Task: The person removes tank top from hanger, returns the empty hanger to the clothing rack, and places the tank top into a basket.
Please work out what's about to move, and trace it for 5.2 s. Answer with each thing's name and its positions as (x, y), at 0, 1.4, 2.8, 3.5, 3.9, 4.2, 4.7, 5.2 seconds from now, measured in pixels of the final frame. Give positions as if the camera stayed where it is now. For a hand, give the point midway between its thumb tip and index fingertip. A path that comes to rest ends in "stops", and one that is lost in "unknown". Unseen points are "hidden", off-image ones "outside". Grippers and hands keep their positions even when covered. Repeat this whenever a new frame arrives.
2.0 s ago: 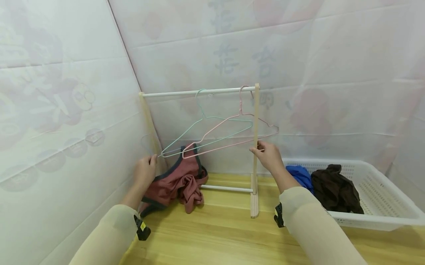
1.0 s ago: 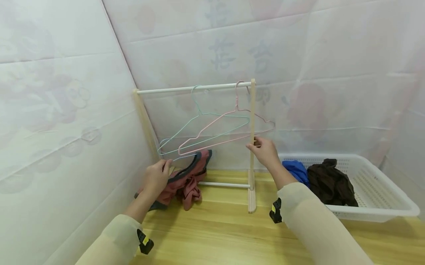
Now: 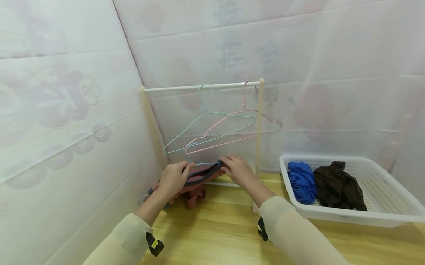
red tank top with dark trim: (191, 183) (198, 183) (200, 186) (205, 188) (201, 191) (199, 192) (202, 189) (206, 186)
blue wire hanger: (195, 167) (192, 166) (205, 161) (209, 157) (212, 156) (214, 155) (215, 153) (215, 152)
left hand: (194, 170) (189, 168) (203, 158) (210, 154) (214, 153) (216, 152) (216, 152) (216, 149)
right hand: (223, 165) (241, 157) (237, 171) (219, 172) (206, 174) (201, 180) (195, 188) (194, 203)

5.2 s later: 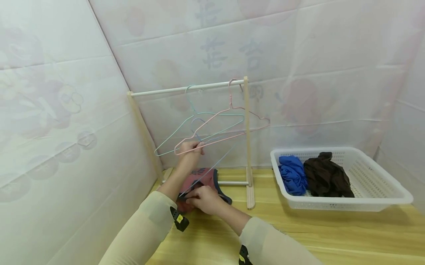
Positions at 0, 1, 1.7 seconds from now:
red tank top with dark trim: (198, 185) (193, 193) (192, 195)
blue wire hanger: (205, 151) (194, 146) (193, 121)
left hand: (206, 148) (193, 139) (190, 113)
right hand: (187, 203) (202, 213) (206, 217)

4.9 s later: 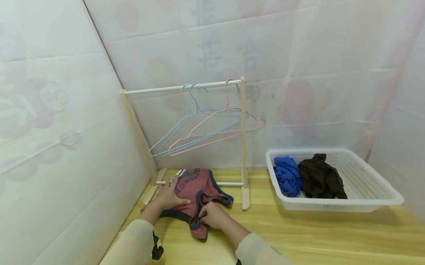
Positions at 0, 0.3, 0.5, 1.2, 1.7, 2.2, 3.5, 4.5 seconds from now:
red tank top with dark trim: (193, 196) (193, 196) (195, 196) (199, 197) (202, 197) (202, 196) (214, 190) (220, 184)
left hand: (185, 190) (190, 194) (190, 194) (195, 196) (197, 195) (196, 192) (215, 183) (218, 169)
right hand: (202, 224) (202, 223) (202, 223) (202, 223) (203, 224) (203, 218) (220, 181) (229, 168)

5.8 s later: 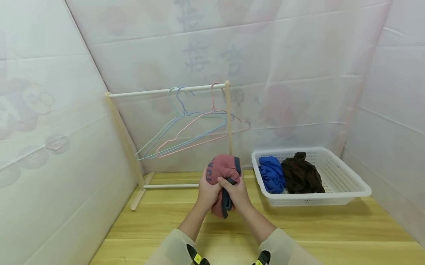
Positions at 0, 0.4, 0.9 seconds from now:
red tank top with dark trim: (224, 180) (245, 176) (276, 165)
left hand: (224, 172) (245, 169) (274, 164)
right hand: (228, 171) (248, 168) (281, 154)

